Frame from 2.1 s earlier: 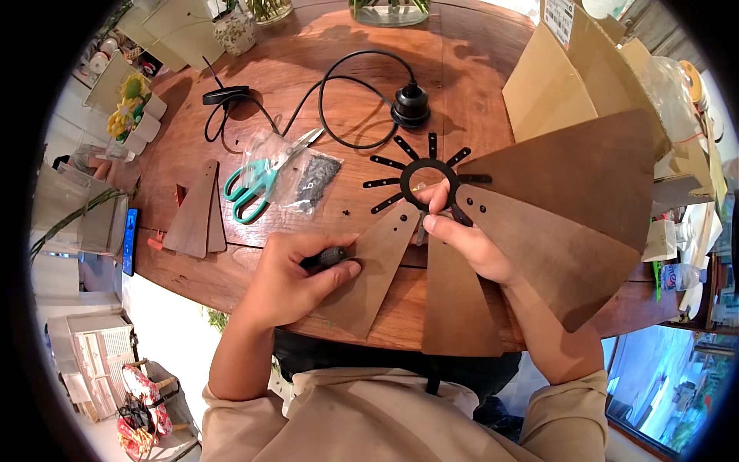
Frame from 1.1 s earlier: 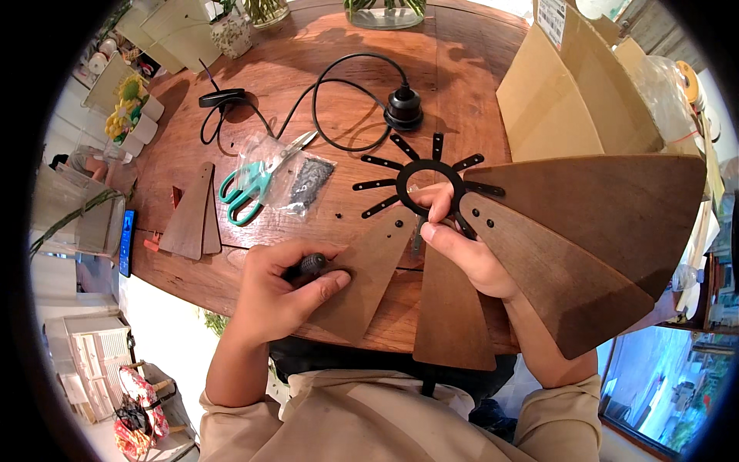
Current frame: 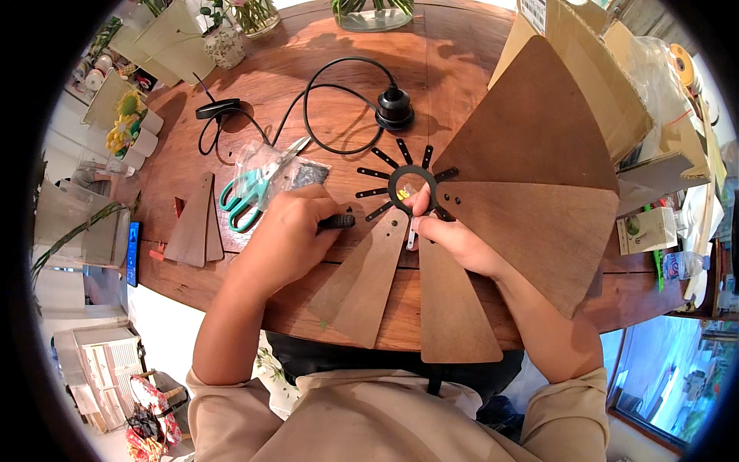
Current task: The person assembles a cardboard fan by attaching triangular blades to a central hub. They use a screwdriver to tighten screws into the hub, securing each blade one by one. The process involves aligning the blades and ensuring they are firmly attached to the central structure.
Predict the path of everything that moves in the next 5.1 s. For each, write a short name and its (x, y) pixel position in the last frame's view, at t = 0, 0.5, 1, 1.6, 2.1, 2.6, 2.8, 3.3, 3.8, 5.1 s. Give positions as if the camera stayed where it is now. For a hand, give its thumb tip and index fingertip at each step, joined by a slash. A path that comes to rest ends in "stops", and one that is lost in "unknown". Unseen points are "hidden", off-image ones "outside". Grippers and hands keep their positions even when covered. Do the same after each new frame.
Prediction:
fan assembly with black hub and brown blades: (453, 202) (453, 200) (450, 200) (438, 199) (435, 202) (437, 201) (435, 201) (434, 201) (432, 201) (415, 192)
black-handled screwdriver: (335, 222) (328, 211) (371, 240) (362, 242) (350, 218) (338, 215) (340, 212) (338, 211) (347, 224) (360, 223)
small black screw: (349, 209) hidden hidden hidden hidden (397, 234) (390, 234) (389, 234) (390, 234) (403, 241)
left hand: (330, 231)/(335, 218) (327, 219)/(327, 208) (360, 245)/(375, 231) (364, 247)/(377, 233) (369, 227)/(361, 225) (363, 216)/(352, 210) (365, 215)/(353, 209) (366, 215)/(355, 210) (362, 226)/(358, 216) (363, 222)/(364, 209)
right hand: (415, 221)/(417, 214) (415, 220)/(416, 214) (417, 213)/(412, 217) (410, 217)/(408, 213) (410, 214)/(414, 211) (408, 210)/(414, 209) (409, 211)/(416, 209) (408, 209)/(411, 207) (406, 213)/(408, 207) (396, 196)/(396, 197)

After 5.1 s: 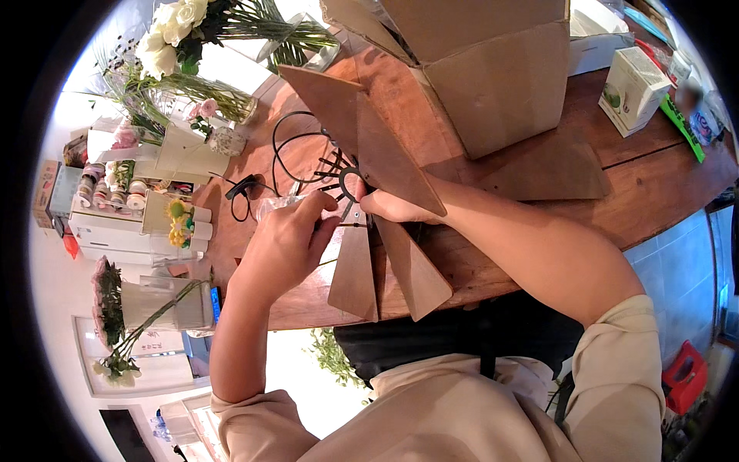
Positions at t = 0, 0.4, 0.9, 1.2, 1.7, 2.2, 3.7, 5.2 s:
left hand: (329, 223)/(325, 215) (322, 228)/(323, 216) (317, 226)/(322, 214) (311, 234)/(317, 217) (326, 228)/(322, 219) (342, 218)/(322, 213) (322, 231)/(322, 229) (330, 229)/(311, 240)
right hand: (362, 194)/(362, 195) (357, 187)/(359, 200) (356, 194)/(351, 199) (354, 200)/(353, 202) (359, 201)/(359, 203) (356, 200)/(353, 203) (365, 212)/(360, 207) (360, 211)/(362, 206)

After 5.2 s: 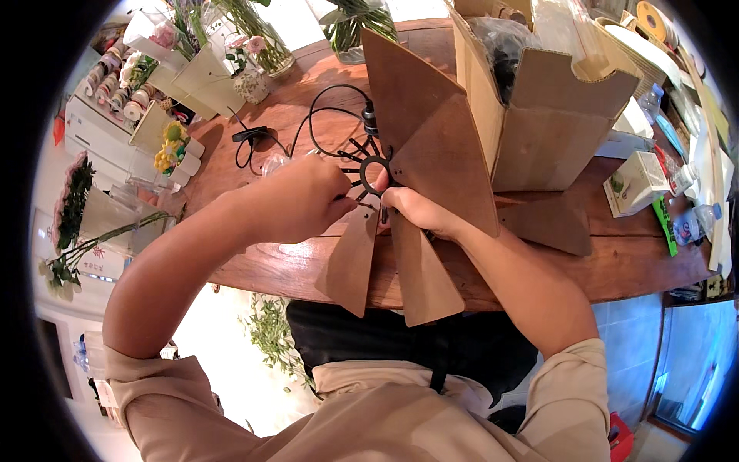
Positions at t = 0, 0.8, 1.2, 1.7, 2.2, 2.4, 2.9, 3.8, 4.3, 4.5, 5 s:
black-handled screwdriver: (350, 200) (355, 210) (355, 210) (350, 213) (349, 212) (350, 213) hidden hidden hidden (310, 229) (315, 241)
left hand: (347, 203)/(321, 208) (345, 217)/(334, 220) (326, 217)/(321, 214) (339, 214)/(326, 219) (340, 208)/(327, 214) (339, 213)/(325, 217) (348, 226)/(328, 231) (340, 249)/(334, 249) (341, 228)/(334, 219) (339, 241)/(332, 239) (341, 252)/(339, 251)
right hand: (377, 198)/(380, 194) (377, 203)/(381, 201) (381, 199)/(377, 198) (382, 197)/(379, 191) (383, 193)/(378, 185) (381, 192)/(376, 185) (380, 200)/(372, 194) (380, 207)/(369, 205) (388, 200)/(376, 199) (385, 190)/(374, 182) (387, 186)/(389, 197)

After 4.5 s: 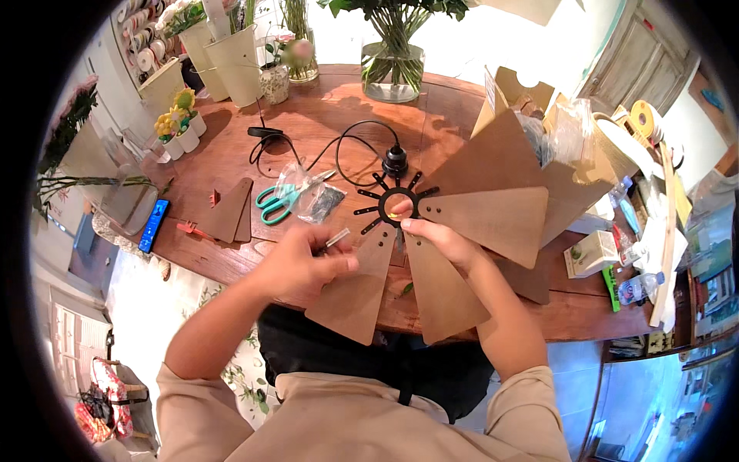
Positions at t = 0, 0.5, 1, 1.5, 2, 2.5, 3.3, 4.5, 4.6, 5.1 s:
fan assembly with black hub and brown blades: (423, 213) (404, 218) (388, 222) (387, 227) (393, 237) (385, 228) stops
black-handled screwdriver: (329, 244) (322, 255) (331, 253) (323, 254) (332, 263) (321, 255) (325, 259) (268, 199) (275, 208) (286, 244)
left hand: (356, 261)/(345, 257) (346, 271)/(342, 269) (347, 265)/(341, 270) (345, 264)/(343, 261) (343, 266)/(342, 263) (343, 263)/(341, 261) (348, 265)/(342, 269) (287, 188)/(286, 191) (290, 195)/(290, 198) (302, 242)/(302, 245)
right hand: (404, 226)/(392, 217) (403, 223)/(395, 232) (555, 258)/(565, 227) (519, 348)/(533, 315) (516, 356)/(526, 326) (521, 350)/(529, 322) (516, 338)/(519, 312) (416, 305)/(448, 267) (415, 306)/(447, 265) (484, 295)/(510, 263)

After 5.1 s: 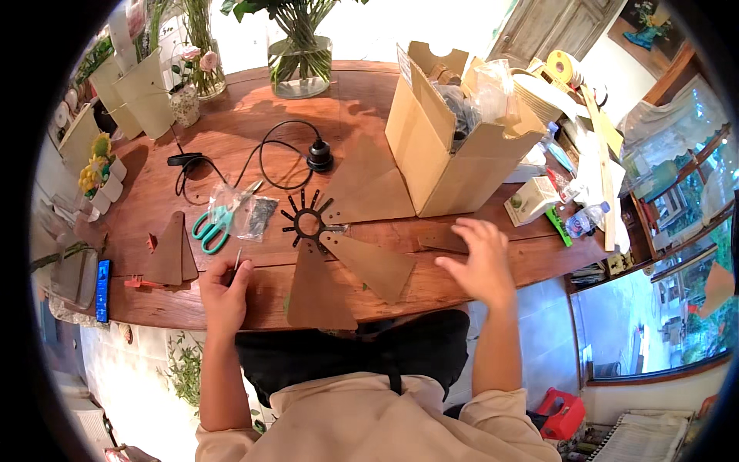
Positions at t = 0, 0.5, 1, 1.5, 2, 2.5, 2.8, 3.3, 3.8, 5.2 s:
fan assembly with black hub and brown blades: (326, 226) (326, 226) (326, 226) (333, 228) (339, 218) (332, 218) (335, 218) (320, 211) (306, 206) (341, 202)
black-handled screwdriver: (233, 269) (213, 267) (159, 242) (228, 265) (221, 268) (212, 273) (207, 276) (254, 279) (274, 249) (282, 238)
brown triangular fan blade: (169, 254) (169, 254) (174, 252) (251, 269) (208, 316) (207, 329) (252, 307) (282, 315) (292, 296) (299, 284)
left hand: (248, 262)/(249, 265) (223, 254)/(216, 253) (174, 255)/(157, 242) (248, 266)/(241, 264) (202, 270)/(205, 283) (206, 280)/(210, 295) (218, 273)/(230, 273) (279, 278)/(278, 279) (299, 259)/(297, 238) (309, 255)/(294, 249)
right hand: (439, 263)/(455, 227) (479, 262)/(472, 221) (383, 258)/(396, 231) (375, 268)/(392, 235) (396, 229)/(406, 211) (398, 229)/(405, 208) (401, 228)/(409, 208) (391, 216)/(400, 199) (383, 200)/(388, 181) (328, 229)/(321, 225)

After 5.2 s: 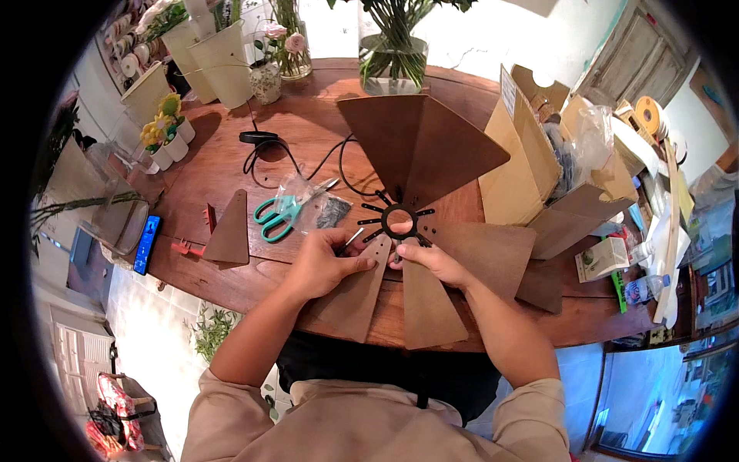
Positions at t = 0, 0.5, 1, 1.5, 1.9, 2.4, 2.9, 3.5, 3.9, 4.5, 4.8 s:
black-handled screwdriver: (348, 243) (346, 253) (261, 190) (304, 195) (309, 201) (329, 214) (342, 224) (300, 191) (299, 200) (288, 191) (287, 189)
clear plastic bag of screws: (318, 208) (318, 208) (318, 208) (323, 212) (330, 224) (346, 238) (356, 243) (319, 208) stops
left hand: (372, 267)/(358, 257) (371, 271)/(358, 264) (277, 196)/(281, 190) (306, 206)/(304, 200) (319, 219)/(309, 211) (338, 235)/(329, 231) (343, 243)/(343, 239) (300, 200)/(298, 193) (304, 214)/(299, 208) (303, 202)/(300, 196) (298, 207)/(298, 201)

